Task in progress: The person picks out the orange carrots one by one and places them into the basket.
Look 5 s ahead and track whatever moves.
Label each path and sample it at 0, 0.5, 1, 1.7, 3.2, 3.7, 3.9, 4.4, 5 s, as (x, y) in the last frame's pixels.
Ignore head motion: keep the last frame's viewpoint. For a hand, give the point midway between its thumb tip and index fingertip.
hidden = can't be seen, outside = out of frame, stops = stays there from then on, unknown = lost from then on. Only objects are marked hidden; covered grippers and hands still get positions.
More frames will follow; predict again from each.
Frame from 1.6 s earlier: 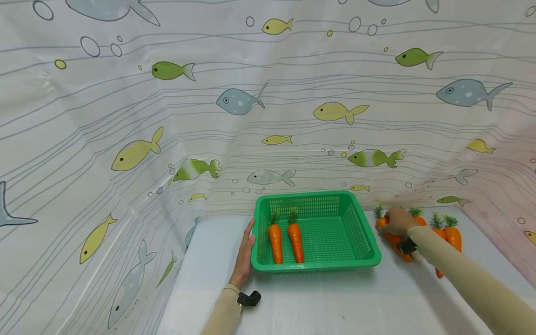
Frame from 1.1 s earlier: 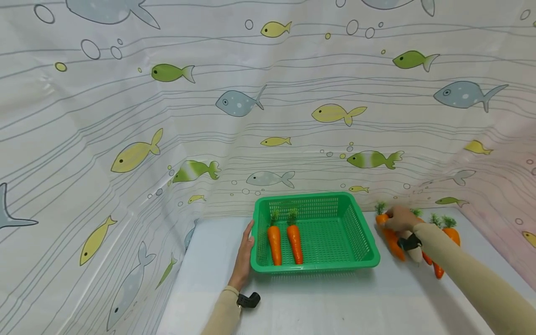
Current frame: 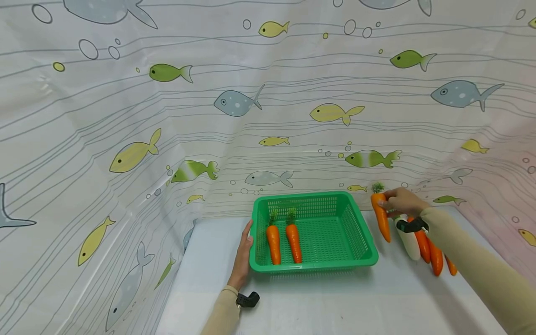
light orange carrot: (381, 216) (375, 211) (368, 211) (354, 215) (322, 229) (314, 235) (310, 237) (306, 240) (303, 241)
right hand: (376, 201) (370, 196) (362, 197) (346, 202) (315, 216) (308, 221) (305, 224) (301, 228) (300, 229)

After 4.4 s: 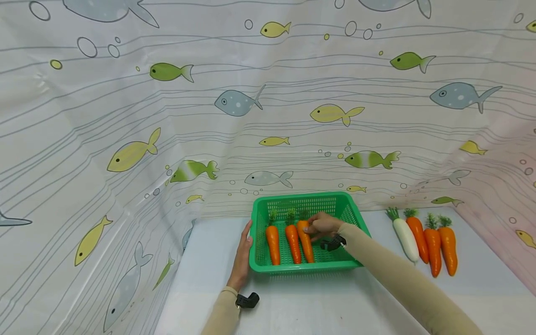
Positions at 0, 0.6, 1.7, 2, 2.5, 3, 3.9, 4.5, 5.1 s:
right hand: (301, 228) (299, 229) (298, 230) (298, 231) (298, 232) (298, 232) (297, 232) (302, 229) (323, 211)

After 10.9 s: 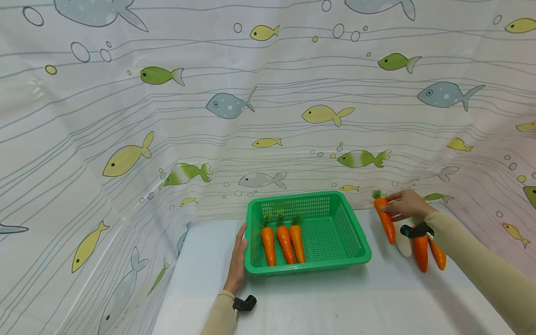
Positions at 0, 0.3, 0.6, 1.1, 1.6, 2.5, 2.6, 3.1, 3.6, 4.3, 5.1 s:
orange carrot: (386, 219) (379, 217) (372, 217) (360, 221) (348, 226) (332, 232) (330, 232) (323, 235) (316, 236) (310, 237) (311, 238)
right hand: (381, 206) (374, 203) (367, 203) (354, 206) (340, 211) (325, 219) (323, 219) (316, 222) (310, 223) (304, 226) (304, 227)

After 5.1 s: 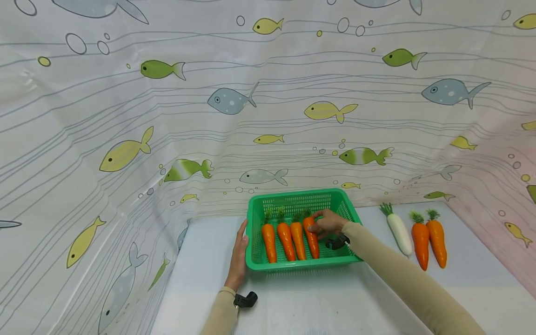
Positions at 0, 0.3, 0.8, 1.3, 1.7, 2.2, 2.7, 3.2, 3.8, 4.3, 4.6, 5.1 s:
right hand: (305, 225) (305, 227) (305, 228) (305, 228) (305, 228) (305, 228) (305, 229) (310, 225) (322, 211) (358, 198) (384, 204) (412, 220)

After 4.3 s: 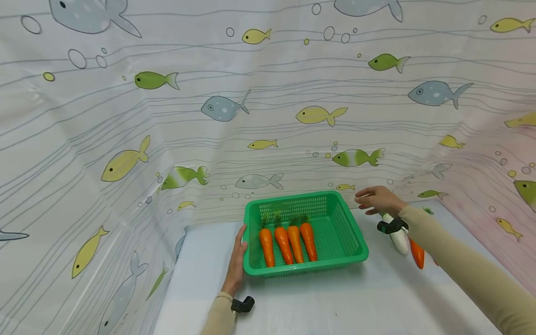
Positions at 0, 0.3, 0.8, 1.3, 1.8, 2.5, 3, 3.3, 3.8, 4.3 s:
orange carrot: (416, 245) (416, 245) (416, 245) (416, 244) (415, 244) (413, 244) (414, 244) (414, 243) (414, 239) (412, 235)
right hand: (352, 199) (378, 204) (406, 219) (413, 227) (413, 231) (408, 231) (410, 230) (412, 229) (410, 225) (408, 221)

